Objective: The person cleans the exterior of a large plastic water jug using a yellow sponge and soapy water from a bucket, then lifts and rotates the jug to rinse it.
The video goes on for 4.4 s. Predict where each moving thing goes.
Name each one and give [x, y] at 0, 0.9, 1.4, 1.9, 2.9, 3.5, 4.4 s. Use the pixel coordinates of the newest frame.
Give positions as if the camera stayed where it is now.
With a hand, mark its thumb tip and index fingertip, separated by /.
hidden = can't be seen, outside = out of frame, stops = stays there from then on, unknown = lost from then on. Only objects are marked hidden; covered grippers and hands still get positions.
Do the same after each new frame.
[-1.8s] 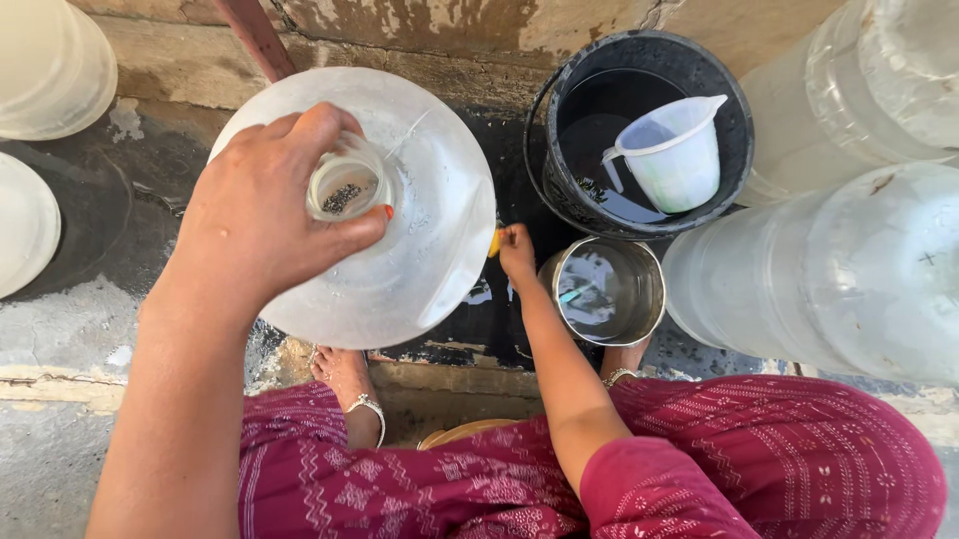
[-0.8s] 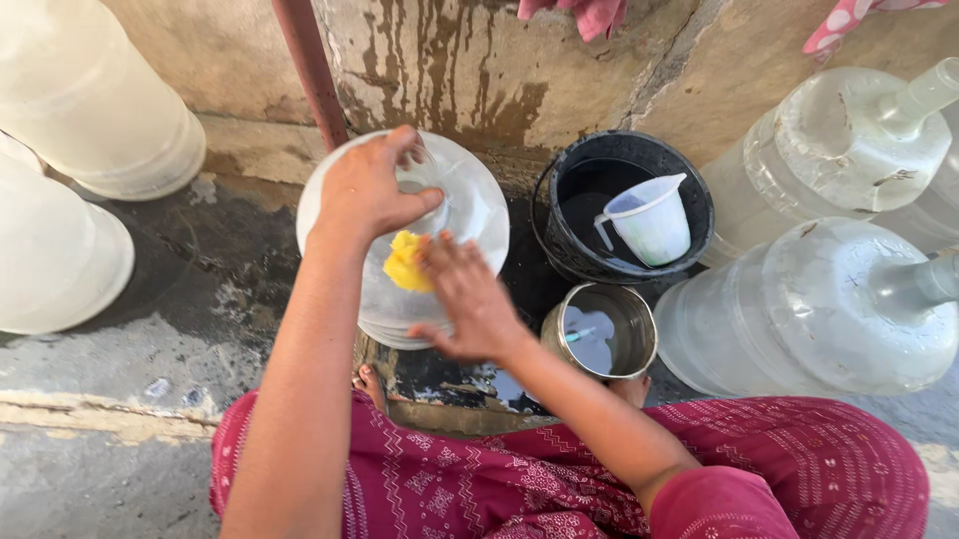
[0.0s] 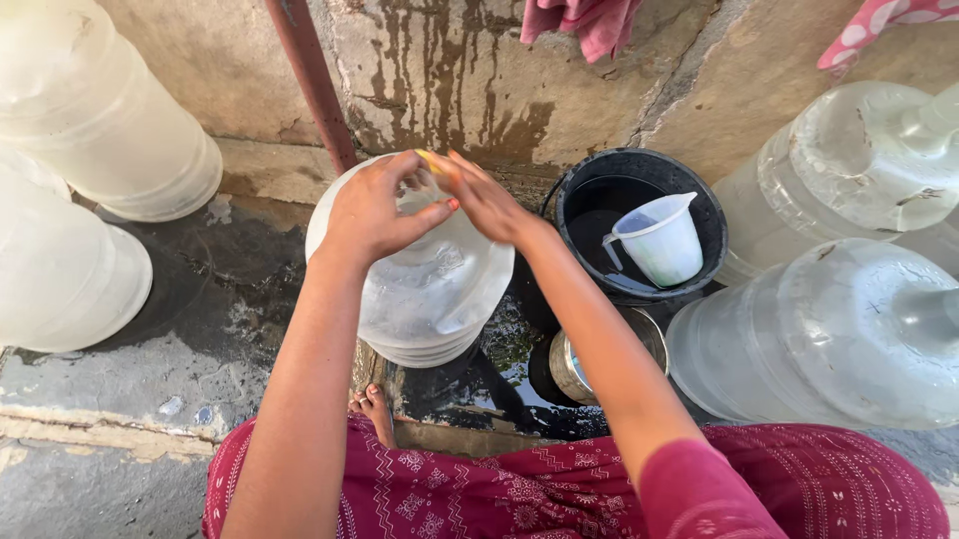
large translucent plastic water jug: [414, 255] [417, 245] [414, 245] [420, 245] [401, 240] [368, 241] [351, 247]
yellow sponge: [432, 162] [404, 268] [491, 268] [501, 252] [475, 278] [426, 168] [351, 213]
left hand: [449, 211]/[420, 183] [444, 186]/[423, 157] [435, 174]/[420, 150] [436, 179]/[420, 154] [388, 177]/[370, 151] [308, 167]/[283, 158] [275, 176]/[253, 172]
right hand: [451, 179]/[429, 156] [387, 357]/[387, 291] [453, 341]/[481, 271] [481, 316]/[496, 253] [456, 338]/[468, 279] [449, 204]/[428, 163] [340, 314]/[323, 232]

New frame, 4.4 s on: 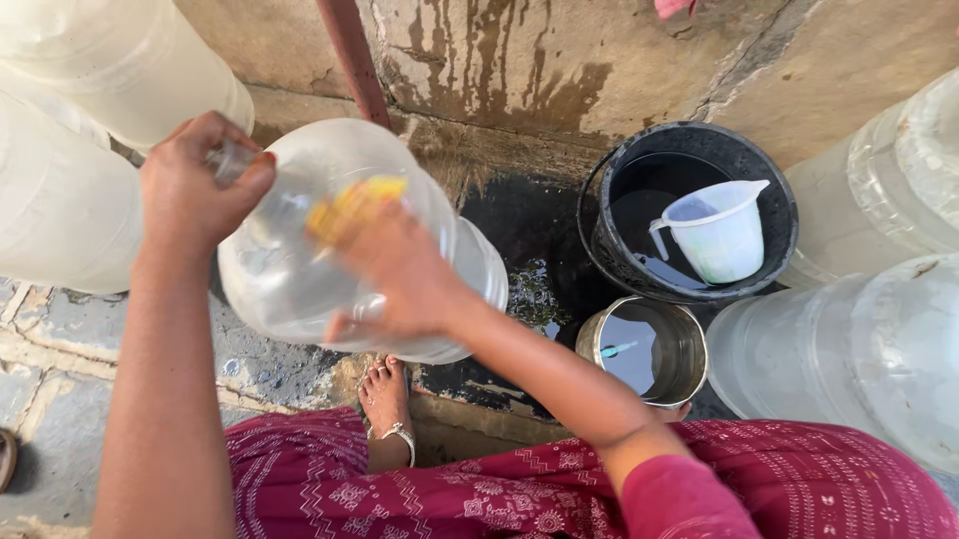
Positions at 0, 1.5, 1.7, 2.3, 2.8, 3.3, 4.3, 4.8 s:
large translucent plastic water jug: [357, 243] [341, 239] [344, 237] [345, 229] [350, 230] [371, 229] [370, 224] [358, 218]
yellow sponge: [355, 208] [419, 173] [433, 189] [495, 236] [511, 243] [525, 264] [518, 229] [532, 229]
left hand: [271, 162]/[248, 156] [232, 172]/[218, 161] [225, 162]/[212, 157] [220, 159]/[205, 155] [225, 161]/[207, 157] [229, 169]/[206, 170] [211, 151]/[195, 147] [190, 149]/[177, 138]
right hand: [338, 324]/[323, 229] [437, 198]/[418, 171] [435, 217]/[434, 182] [491, 239]/[486, 222] [505, 250]/[507, 241] [571, 244]/[519, 244] [512, 238]/[515, 216] [532, 236]/[527, 229]

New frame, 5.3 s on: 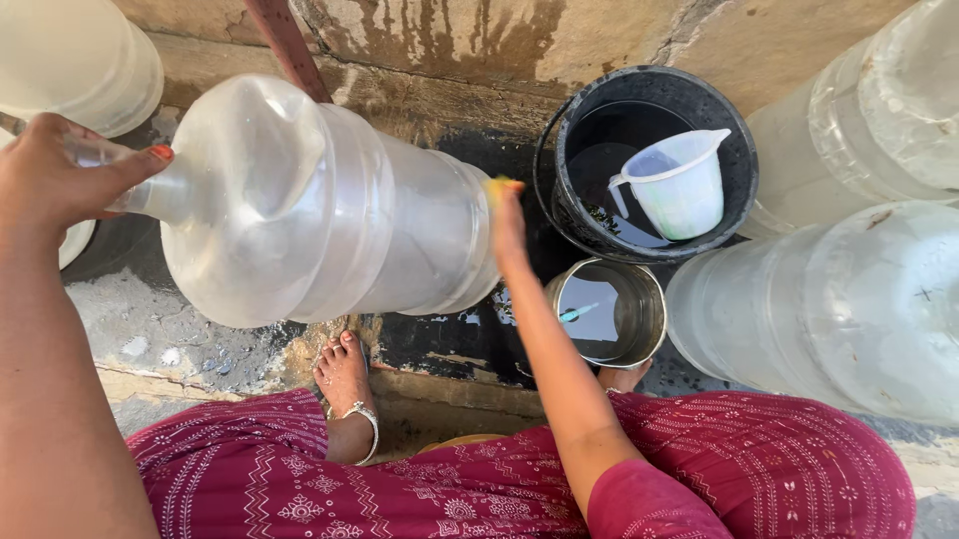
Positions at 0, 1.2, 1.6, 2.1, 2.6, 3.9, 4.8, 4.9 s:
large translucent plastic water jug: [318, 205] [325, 207] [321, 205] [322, 208] [333, 205] [336, 188] stops
yellow sponge: [498, 192] [372, 117] [376, 177] [304, 278] [278, 302] [404, 240] [424, 188] [450, 188]
left hand: [156, 154]/[82, 150] [174, 153]/[121, 145] [176, 155]/[114, 139] [195, 148]/[122, 135] [203, 124]/[144, 117] [172, 110]/[142, 108] [161, 138]/[137, 135] [159, 144]/[134, 140]
right hand: [518, 186]/[489, 185] [402, 122]/[371, 103] [352, 236]/[374, 163] [263, 371]/[285, 262] [283, 403]/[260, 305] [357, 325]/[385, 240] [398, 269]/[422, 196] [423, 243]/[452, 190]

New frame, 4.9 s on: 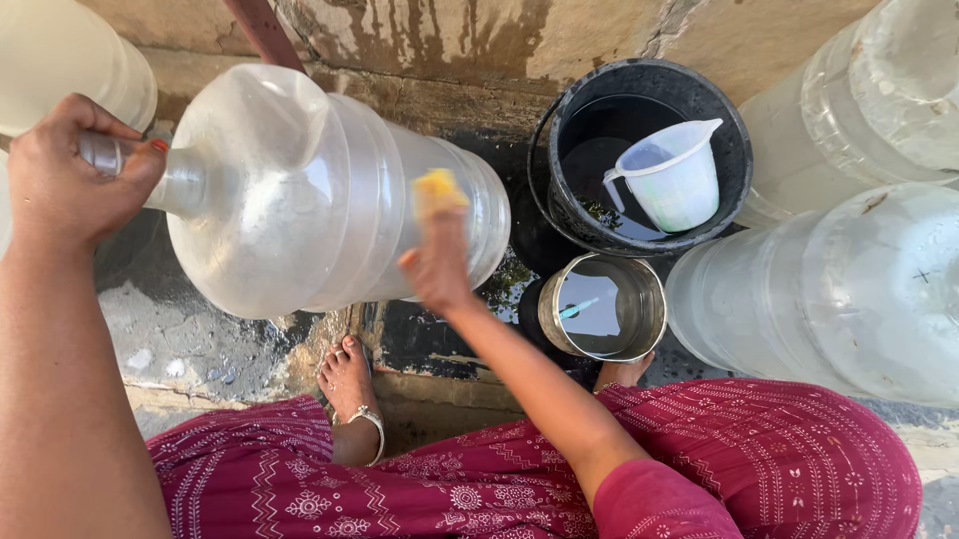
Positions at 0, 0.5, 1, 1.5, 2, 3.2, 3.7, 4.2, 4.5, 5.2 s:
large translucent plastic water jug: [327, 195] [319, 196] [322, 205] [318, 188] [320, 196] [324, 191] [316, 202] [306, 201] [314, 216] [317, 203]
yellow sponge: [437, 193] [440, 178] [478, 260] [481, 220] [490, 252] [428, 183] [390, 194] [369, 265] [352, 119] [301, 195]
left hand: [144, 156]/[117, 153] [148, 160]/[122, 150] [145, 163]/[114, 157] [142, 152]/[113, 147] [146, 142]/[108, 145] [174, 158]/[102, 132] [181, 155]/[100, 132] [170, 151]/[93, 133] [183, 153]/[116, 137] [179, 139]/[110, 126]
right hand: [412, 249]/[440, 196] [434, 237]/[436, 184] [538, 225]/[476, 239] [463, 233]/[479, 214] [542, 225]/[480, 232] [425, 229]/[422, 183] [395, 246]/[385, 187] [330, 336]/[363, 254] [356, 145]/[348, 98] [270, 284]/[279, 205]

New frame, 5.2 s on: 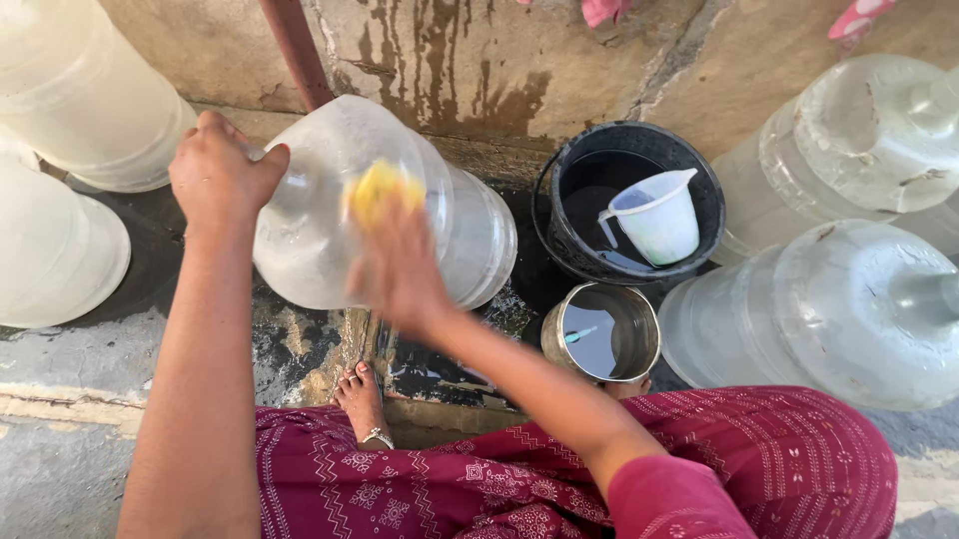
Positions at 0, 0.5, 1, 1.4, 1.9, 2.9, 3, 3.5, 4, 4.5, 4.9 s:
large translucent plastic water jug: [381, 210] [389, 215] [391, 206] [387, 206] [385, 195] [379, 203] [377, 200] [388, 196] [383, 189] [379, 203] [384, 200]
yellow sponge: [384, 193] [375, 133] [367, 219] [428, 242] [476, 187] [508, 210] [517, 217] [501, 258] [506, 230] [515, 265] [496, 189]
left hand: [283, 152]/[233, 139] [289, 143]/[256, 138] [291, 140]/[254, 134] [268, 138]/[254, 134] [267, 141]/[251, 138] [243, 161]/[236, 163] [243, 159]/[238, 159] [257, 146]/[247, 144] [253, 147]/[242, 142] [240, 150]/[223, 153] [266, 151]/[234, 149]
right hand: [355, 262]/[363, 202] [307, 222]/[349, 139] [345, 330]/[349, 233] [384, 311]/[420, 241] [461, 227]/[472, 176] [490, 231]/[506, 195] [499, 236]/[514, 206] [548, 241]/[499, 243] [483, 239]/[508, 224] [556, 246]/[508, 248] [498, 206]/[506, 181]

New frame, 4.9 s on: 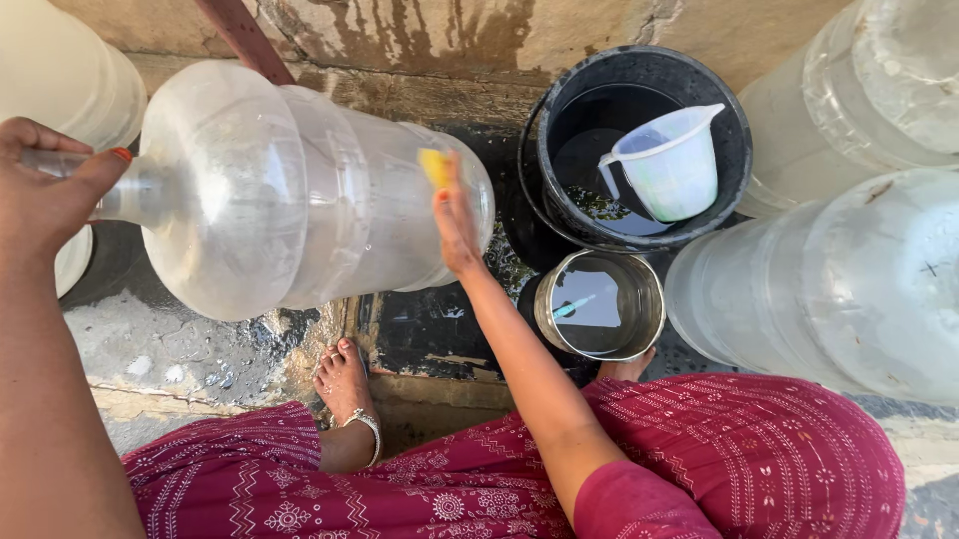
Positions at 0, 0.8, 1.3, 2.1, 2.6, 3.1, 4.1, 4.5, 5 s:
large translucent plastic water jug: [304, 192] [303, 193] [291, 195] [275, 203] [292, 206] [297, 200] [305, 169] [304, 176] [287, 190]
yellow sponge: [437, 168] [378, 206] [345, 144] [271, 270] [257, 317] [357, 161] [387, 169] [429, 172] [467, 174]
left hand: [127, 155]/[84, 156] [126, 158]/[84, 160] [110, 149]/[75, 161] [151, 161]/[68, 136] [181, 149]/[101, 131] [177, 158]/[109, 138] [151, 158]/[95, 144] [139, 167]/[94, 154] [108, 159]/[77, 154]
right hand: [437, 194]/[454, 153] [370, 279]/[381, 195] [339, 192]/[332, 126] [240, 371]/[233, 266] [251, 418]/[223, 322] [322, 197]/[360, 127] [377, 242]/[389, 173] [522, 198]/[482, 199] [448, 184]/[463, 162]

